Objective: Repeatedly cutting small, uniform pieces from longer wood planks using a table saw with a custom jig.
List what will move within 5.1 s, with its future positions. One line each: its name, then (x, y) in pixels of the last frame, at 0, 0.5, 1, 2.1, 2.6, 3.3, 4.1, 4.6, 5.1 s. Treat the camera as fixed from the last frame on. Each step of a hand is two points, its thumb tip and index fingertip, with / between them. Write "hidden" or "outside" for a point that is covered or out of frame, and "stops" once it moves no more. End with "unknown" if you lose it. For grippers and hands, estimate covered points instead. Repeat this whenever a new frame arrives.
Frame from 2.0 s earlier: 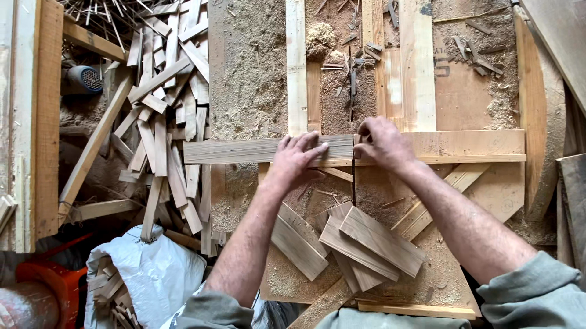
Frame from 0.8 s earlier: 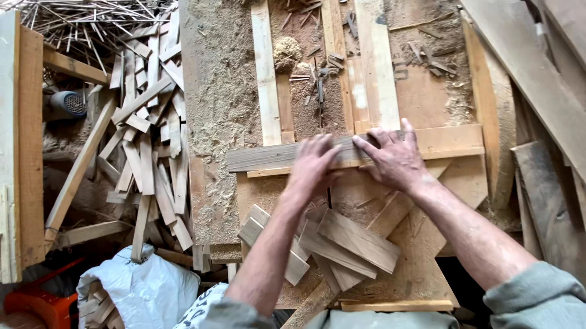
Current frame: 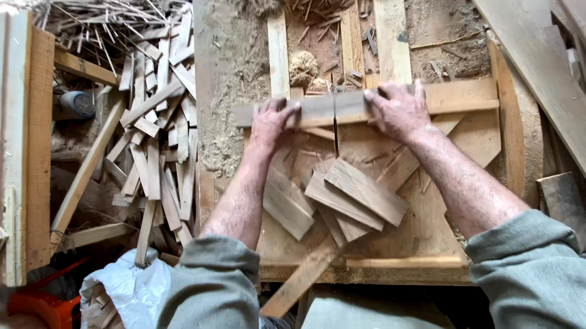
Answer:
wooden crosscut sled jig: (375, 157) (377, 221) (377, 221) (369, 158) (374, 229) stops
short grey-brown plank: (284, 112) (301, 171) (360, 164) (316, 107) (319, 171) (423, 205) hidden hidden hidden
small cut wood piece: (375, 104) (368, 248) (358, 281) (358, 281) (358, 281) hidden hidden hidden hidden
small cut wood piece: hidden hidden hidden (371, 101) (380, 184) (374, 278) stops
long plank with dark tip: (540, 73) (540, 73) (540, 73) (540, 73) (540, 73) (540, 73) (539, 105) (232, 189) (201, 225)
left hand: (293, 135)/(299, 111) (312, 185)/(316, 167) (375, 177)/(377, 163) (303, 135)/(309, 117) (315, 189)/(311, 176) (396, 260)/(372, 219) (395, 280)/(396, 257) (216, 211)/(255, 148) (181, 221)/(207, 199)
right hand: (372, 123)/(365, 97) (374, 228)/(374, 222) (410, 215)/(413, 200) (374, 121)/(365, 97) (388, 186)/(389, 178) (437, 214)/(441, 205) (560, 244)/(556, 202) (447, 257)/(430, 233) (398, 264)/(402, 239)

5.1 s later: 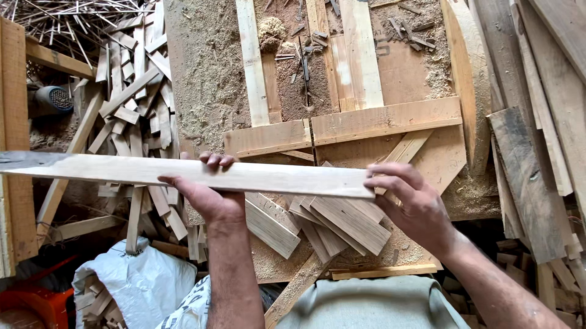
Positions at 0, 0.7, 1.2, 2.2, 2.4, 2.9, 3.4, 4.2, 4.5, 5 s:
wooden crosscut sled jig: (348, 169) (348, 169) (348, 169) (348, 169) (348, 169) (348, 169) (348, 169) (347, 133) (349, 113) (353, 181)
long plank with dark tip: (183, 174) (179, 167) (177, 161) (190, 153) (191, 151) (188, 152) (188, 152) (185, 120) (181, 97) (187, 158)
left hand: (164, 172)/(188, 153) (201, 172)/(182, 175) (192, 158)/(192, 162) (239, 150)/(223, 143) (292, 168)/(295, 133) (290, 162)/(295, 133) (290, 161)/(296, 134) (286, 127)/(292, 98) (285, 103)/(291, 77) (296, 158)/(297, 137)
right hand: (367, 195)/(368, 170) (338, 168)/(340, 149) (329, 138)/(333, 131) (316, 139)/(321, 138) (316, 138)/(321, 137) (314, 138)/(318, 137) (317, 138)/(321, 137) (356, 108)/(359, 99) (358, 83)/(360, 73) (375, 146)/(373, 141)

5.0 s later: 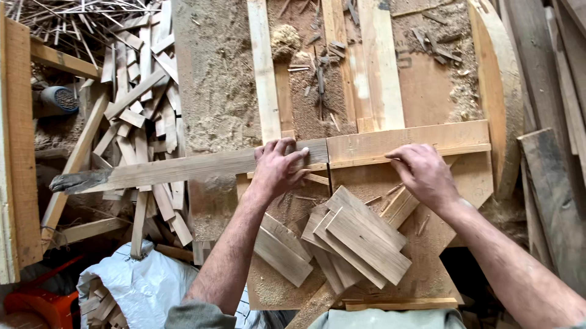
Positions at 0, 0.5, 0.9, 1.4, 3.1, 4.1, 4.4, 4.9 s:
wooden crosscut sled jig: (366, 199) (358, 199) (358, 199) (362, 180) (363, 199) (363, 199) (361, 166) (357, 131)
long plank with dark tip: (192, 168) (251, 163) (255, 162) (253, 142) (238, 150) (282, 155) (278, 124) (240, 96)
left hand: (306, 173)/(307, 151) (376, 163)/(377, 148) (369, 168)/(368, 150) (285, 162)/(290, 133) (304, 164)/(307, 143) (305, 179)/(304, 148) (281, 147)/(285, 121) (281, 114)/(284, 94)
right hand: (391, 163)/(388, 158) (446, 187)/(442, 181) (373, 159)/(369, 133) (374, 143)/(365, 116) unknown

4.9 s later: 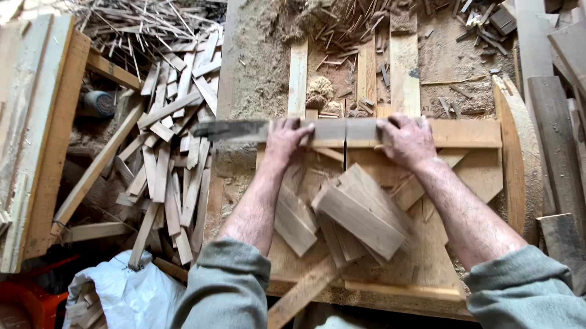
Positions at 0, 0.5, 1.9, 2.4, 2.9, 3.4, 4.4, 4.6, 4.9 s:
wooden crosscut sled jig: (377, 181) (382, 258) (377, 205) (376, 193) (378, 258) stops
long plank with dark tip: (270, 131) (273, 195) (337, 154) (299, 141) (299, 189) (380, 226) hidden hidden hidden
small cut wood piece: (383, 131) (383, 267) (367, 238) (367, 238) (367, 238) hidden hidden hidden hidden
small cut wood piece: hidden hidden hidden (384, 142) (378, 300) outside stops
long brown plank: outside outside outside outside outside outside (585, 173) (431, 166) (340, 226)
left hand: (305, 153)/(311, 135) (314, 214)/(317, 196) (306, 177)/(316, 153) (307, 164)/(315, 144) (302, 197)/(304, 191) (350, 293)/(354, 270) (456, 328)/(447, 281) (491, 281)/(421, 182) (348, 265)/(333, 218)
right hand: (381, 149)/(378, 127) (387, 246)/(386, 238) (396, 169)/(385, 147) (387, 155)/(385, 136) (387, 283)/(387, 269) (452, 223)/(451, 227) (580, 304)/(557, 278) outside/(370, 306) (522, 242)/(508, 226)

